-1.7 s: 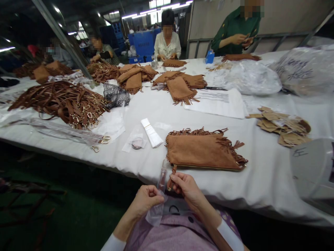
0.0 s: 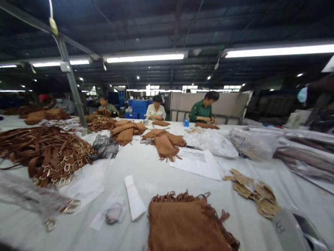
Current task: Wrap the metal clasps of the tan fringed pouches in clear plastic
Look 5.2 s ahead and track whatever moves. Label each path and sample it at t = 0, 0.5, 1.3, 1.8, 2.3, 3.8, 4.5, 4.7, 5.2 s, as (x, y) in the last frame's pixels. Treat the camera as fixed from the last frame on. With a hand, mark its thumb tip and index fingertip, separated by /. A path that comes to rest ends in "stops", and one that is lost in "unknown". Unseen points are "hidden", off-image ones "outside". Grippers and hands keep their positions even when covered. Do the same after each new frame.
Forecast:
right hand: (151, 237)/(152, 244) (152, 217)/(151, 212) (155, 249)/outside outside (162, 248)/outside outside outside outside outside

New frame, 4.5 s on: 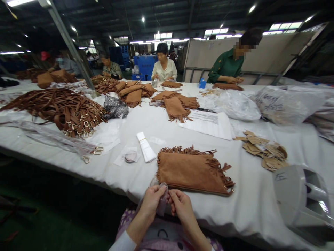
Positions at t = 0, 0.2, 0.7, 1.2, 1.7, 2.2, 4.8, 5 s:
small clear plastic bag: (162, 200) (162, 199) (161, 198) (159, 195) stops
left hand: (168, 185)/(166, 191) (165, 182)/(165, 190) (161, 184)/(159, 184) (162, 187)/(164, 194) (159, 198)/(163, 189) (158, 201)/(161, 191) (163, 194)/(163, 204) (162, 194)/(161, 204)
right hand: (170, 188)/(169, 195) (170, 188)/(168, 195) (161, 184)/(165, 194) (162, 185)/(165, 195) (162, 187)/(162, 194) (160, 187)/(162, 197) (284, 241)/(283, 245) (207, 211)/(207, 218)

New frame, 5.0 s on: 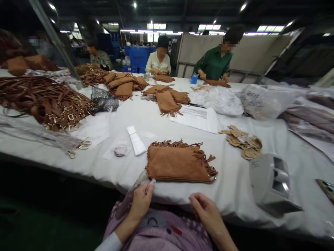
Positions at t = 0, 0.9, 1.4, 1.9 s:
small clear plastic bag: (152, 184) (152, 188) (150, 189) (153, 191)
left hand: (153, 184)/(151, 193) (152, 187)/(153, 197) (152, 187)/(154, 185) (155, 187)/(152, 191)
right hand: (193, 196)/(193, 202) (153, 182)/(157, 191) (154, 182)/(156, 190) (158, 187)/(160, 185)

